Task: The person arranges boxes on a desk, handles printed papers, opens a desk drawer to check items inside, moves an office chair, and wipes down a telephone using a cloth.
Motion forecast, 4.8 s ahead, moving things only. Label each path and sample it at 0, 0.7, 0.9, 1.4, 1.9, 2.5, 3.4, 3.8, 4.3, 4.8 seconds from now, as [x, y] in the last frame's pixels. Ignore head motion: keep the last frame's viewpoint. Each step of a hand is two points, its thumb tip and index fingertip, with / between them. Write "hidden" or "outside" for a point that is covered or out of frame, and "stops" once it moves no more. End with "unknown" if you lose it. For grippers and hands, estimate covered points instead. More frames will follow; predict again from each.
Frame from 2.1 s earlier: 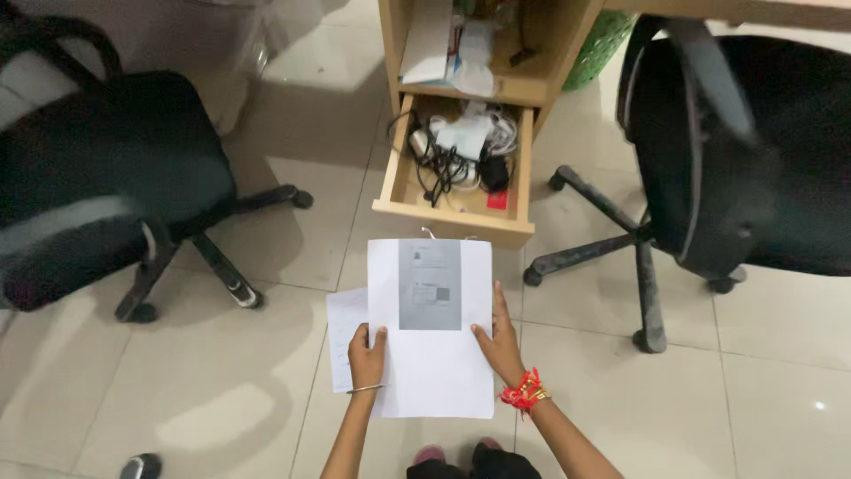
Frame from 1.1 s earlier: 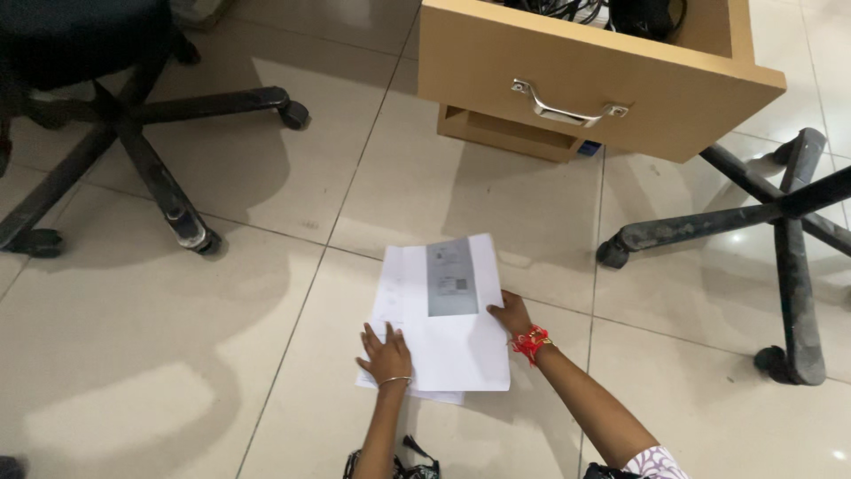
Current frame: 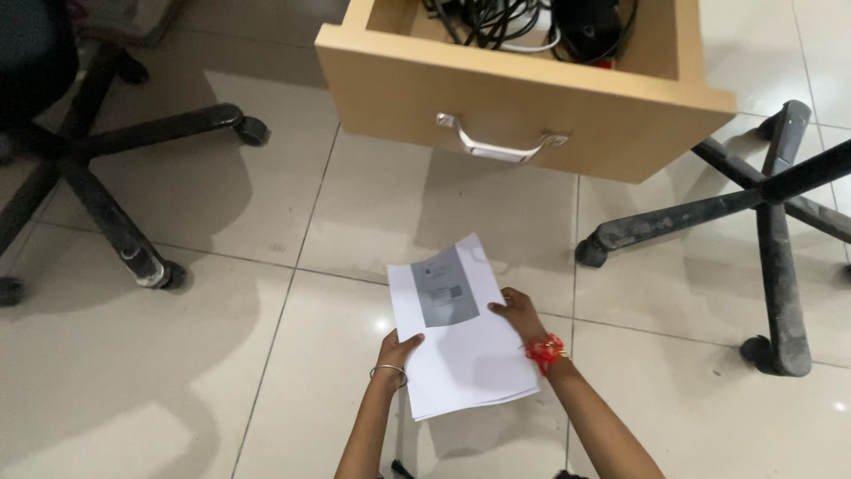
printed papers with grey photocopy: [461, 329] [569, 399] outside hidden hidden hidden hidden hidden hidden hidden
left hand: [423, 336]/[420, 330] [504, 392]/[507, 383] outside/[569, 463] unknown
right hand: [488, 305]/[491, 300] [656, 386]/[648, 360] outside unknown

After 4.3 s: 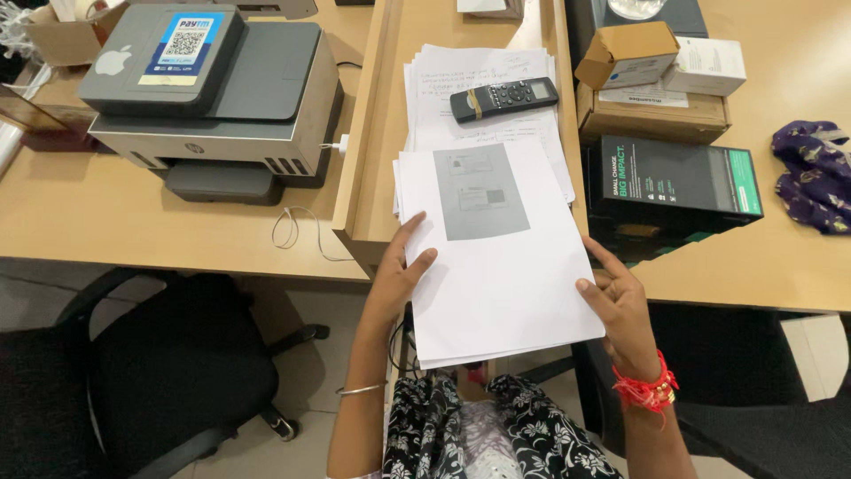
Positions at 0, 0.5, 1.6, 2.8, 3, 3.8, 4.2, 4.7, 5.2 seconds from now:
printed papers with grey photocopy: [495, 247] [476, 236] [496, 146] [497, 136] stops
black remote control: [504, 98] [504, 98] [564, 38] [496, 144] stops
wooden drawer: [445, 373] [445, 373] [445, 373] [445, 373] [445, 373] [445, 373] [442, 356] stops
tangled black cable: [402, 353] [402, 353] [402, 353] [402, 353] [402, 353] [402, 353] [411, 337] [435, 353] [447, 338]
left hand: [434, 255]/[423, 218] [422, 249]/[409, 204] [449, 140]/[433, 98] [419, 213]/[424, 200] [424, 258]/[430, 246] [434, 395]/[426, 388] [435, 403]/[421, 412] [441, 407]/[428, 401] [445, 395]/[437, 387]
right hand: [578, 284]/[584, 241] [544, 169]/[540, 145] [578, 74]/[581, 16] [482, 220]/[481, 193] [488, 264]/[485, 250] [473, 378]/[467, 369] [417, 371]/[391, 364] [449, 350]/[454, 365] [457, 349]/[461, 343]

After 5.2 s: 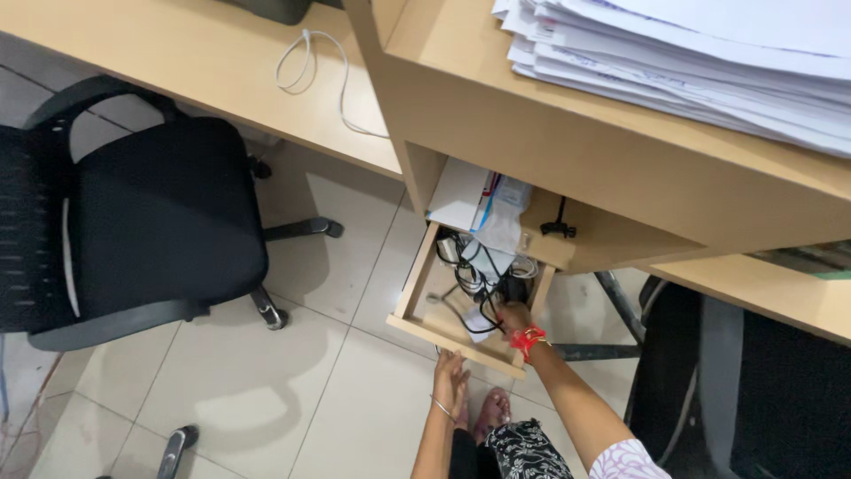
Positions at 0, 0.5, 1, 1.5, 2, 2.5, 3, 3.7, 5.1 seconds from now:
wooden drawer: [472, 303] [475, 299] [475, 298] [475, 300] [471, 302] [472, 284] [480, 264] [521, 249] [521, 249]
tangled black cable: [479, 286] [482, 304] [478, 298] [485, 284] [483, 296] [476, 281] hidden hidden hidden
black office chair: [751, 392] [751, 392] [751, 392] [751, 392] [751, 392] [751, 392] [751, 392] [751, 392] outside
left hand: [459, 353]/[451, 338] [458, 324]/[467, 321] [469, 332]/[455, 327] [494, 346]/[494, 315] [446, 284]/[441, 300] [447, 292]/[444, 281] [486, 309]/[476, 269] [491, 290]/[477, 271] outside
right hand: [492, 304]/[497, 298] [468, 339]/[465, 321] [493, 297]/[496, 301] [500, 304]/[500, 307] [495, 321]/[498, 300] [480, 333]/[484, 305] [497, 329]/[494, 305] [534, 287]/[527, 270] outside

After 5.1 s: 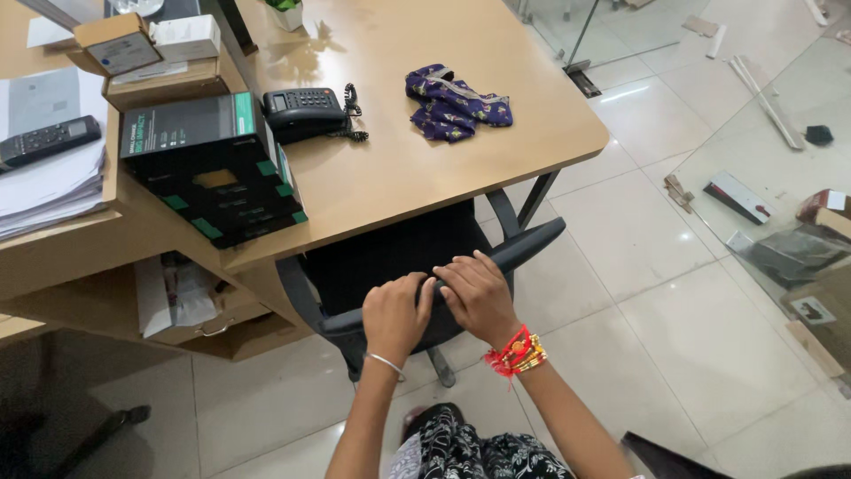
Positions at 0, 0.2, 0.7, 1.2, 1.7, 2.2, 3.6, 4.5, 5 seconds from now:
black office chair: [419, 282] [429, 285] [413, 283] [432, 259] [438, 264] [459, 315] [489, 395] [377, 337] [377, 337]
left hand: [432, 281]/[423, 280] [438, 279]/[431, 280] [440, 258]/[432, 259] [465, 241]/[455, 260] [471, 256]/[467, 281] [498, 344]/[497, 358] [581, 198]/[571, 199] [450, 160]/[433, 155] [434, 178]/[414, 165]
right hand: [444, 289]/[441, 270] [465, 279]/[466, 262] [517, 247]/[510, 242] [524, 259]/[499, 245] [533, 261]/[514, 254] [572, 333]/[553, 324] [575, 192]/[559, 186] [465, 130]/[456, 120] [462, 157]/[446, 138]

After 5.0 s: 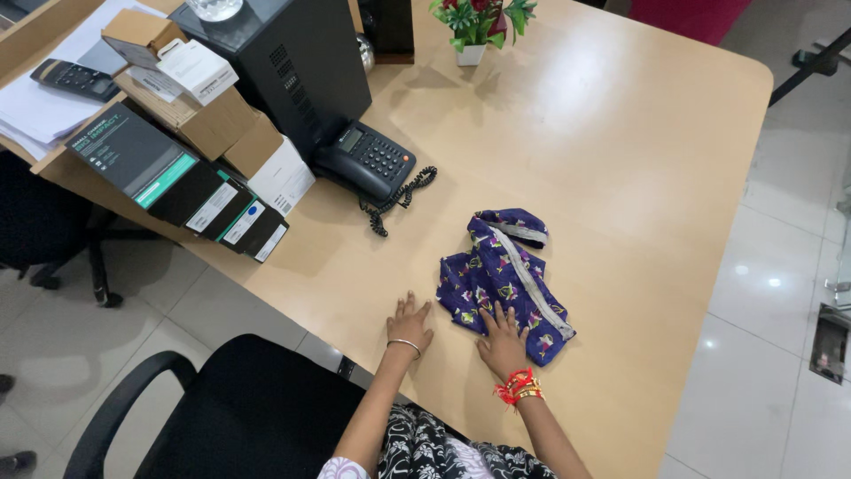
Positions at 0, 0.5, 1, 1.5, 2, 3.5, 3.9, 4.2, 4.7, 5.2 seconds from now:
purple patterned cloth: [505, 282] [503, 288] [474, 288] [433, 195] [435, 204] [491, 302] [403, 230] [445, 255] [418, 276] [427, 296]
black telephone base: [371, 157] [371, 157] [371, 157] [371, 157] [373, 165] [418, 221] stops
black telephone handset: [352, 174] [352, 174] [352, 174] [352, 174] [357, 181] [353, 239] [392, 293] [398, 278] [419, 219] [409, 231]
left hand: [431, 333]/[429, 301] [427, 336]/[429, 302] [420, 313]/[420, 296] [369, 203]/[353, 197] [367, 201]/[349, 194] [347, 235]/[368, 227] [408, 259]/[432, 265] [411, 254]/[431, 261] [372, 232]/[413, 210] [418, 258]/[415, 243]
right hand: [478, 343]/[483, 309] [478, 342]/[483, 310] [448, 307]/[449, 302] [428, 158]/[437, 168] [391, 166]/[402, 145] [511, 287]/[512, 284] [429, 203]/[444, 202] [486, 216]/[464, 221] [420, 243]/[425, 232] [403, 286]/[416, 254]

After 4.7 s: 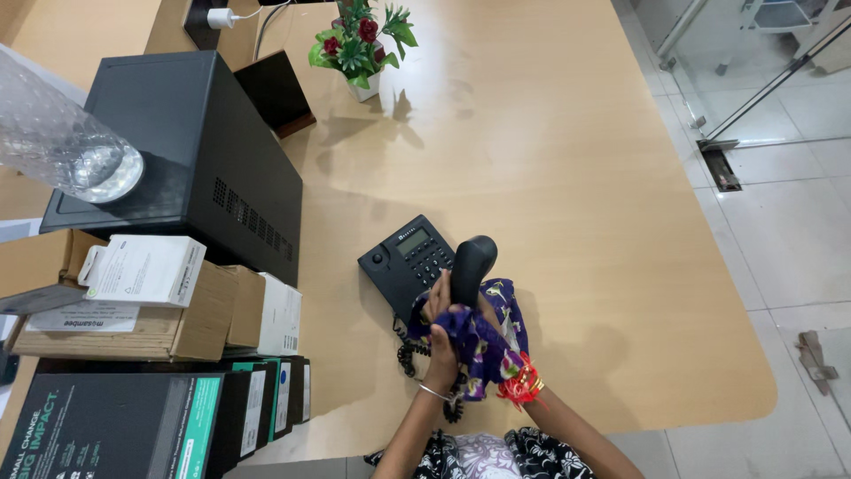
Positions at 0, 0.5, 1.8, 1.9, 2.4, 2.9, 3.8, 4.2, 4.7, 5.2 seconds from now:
purple patterned cloth: [479, 335] [498, 349] [505, 351] [513, 346] [514, 316] [470, 328] [571, 333] [571, 330] [552, 292] [541, 304]
black telephone base: [410, 266] [410, 266] [410, 266] [410, 266] [410, 266] [410, 266] [410, 266] [419, 276] [442, 286] [438, 284]
black telephone handset: [467, 286] [446, 299] [406, 303] [392, 311] [336, 346] [338, 341] [353, 338] stops
left hand: [435, 331]/[441, 277] [475, 321]/[459, 306] [425, 311]/[417, 289] [404, 323]/[396, 302] [346, 347]/[338, 335] [344, 335]/[337, 327] [388, 311]/[349, 295] [419, 264]/[390, 239] [455, 305]/[431, 274] [426, 305]/[397, 298]
right hand: [460, 302]/[451, 286] [464, 353]/[458, 313] [507, 346]/[512, 325] [518, 340]/[522, 311] [535, 280]/[536, 278] [435, 381]/[408, 368] [525, 326]/[527, 316] [527, 328]/[528, 313] [520, 268]/[516, 252] [484, 312]/[474, 291]

